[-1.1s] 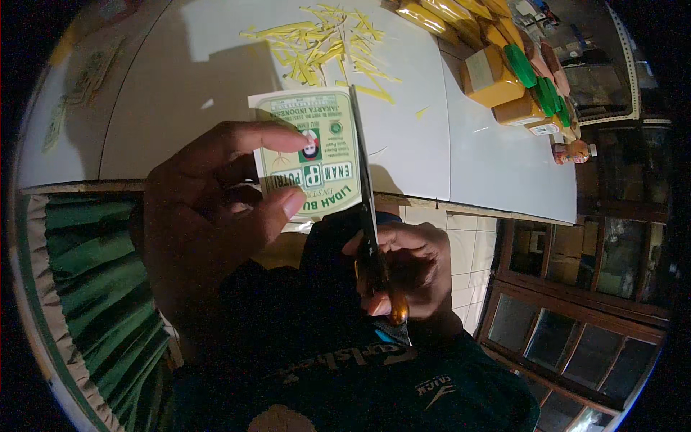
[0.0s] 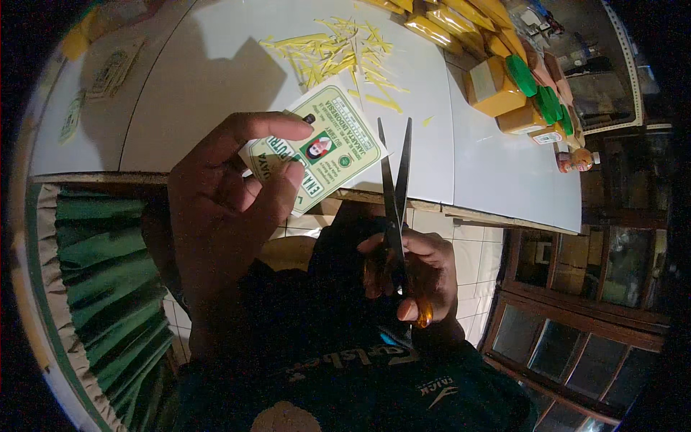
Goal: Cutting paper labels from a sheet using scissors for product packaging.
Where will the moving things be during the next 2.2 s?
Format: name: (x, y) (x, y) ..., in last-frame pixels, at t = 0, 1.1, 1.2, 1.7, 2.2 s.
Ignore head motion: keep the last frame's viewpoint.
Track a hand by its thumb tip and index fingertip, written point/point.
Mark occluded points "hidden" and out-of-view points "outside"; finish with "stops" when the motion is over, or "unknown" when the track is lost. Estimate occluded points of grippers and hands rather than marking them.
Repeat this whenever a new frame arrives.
green and white printed paper label: (316, 145) (337, 148) (335, 150) (329, 153) (322, 149)
scissors with amber handles: (394, 232) (373, 235) (373, 236) (369, 237) (362, 244)
left hand: (289, 170)/(300, 130) (295, 188)/(303, 147) (291, 195)/(299, 152) (281, 201)/(294, 154) (282, 195)/(286, 139)
right hand: (403, 316)/(371, 234) (359, 334)/(345, 245) (361, 331)/(347, 246) (357, 336)/(347, 248) (353, 349)/(341, 257)

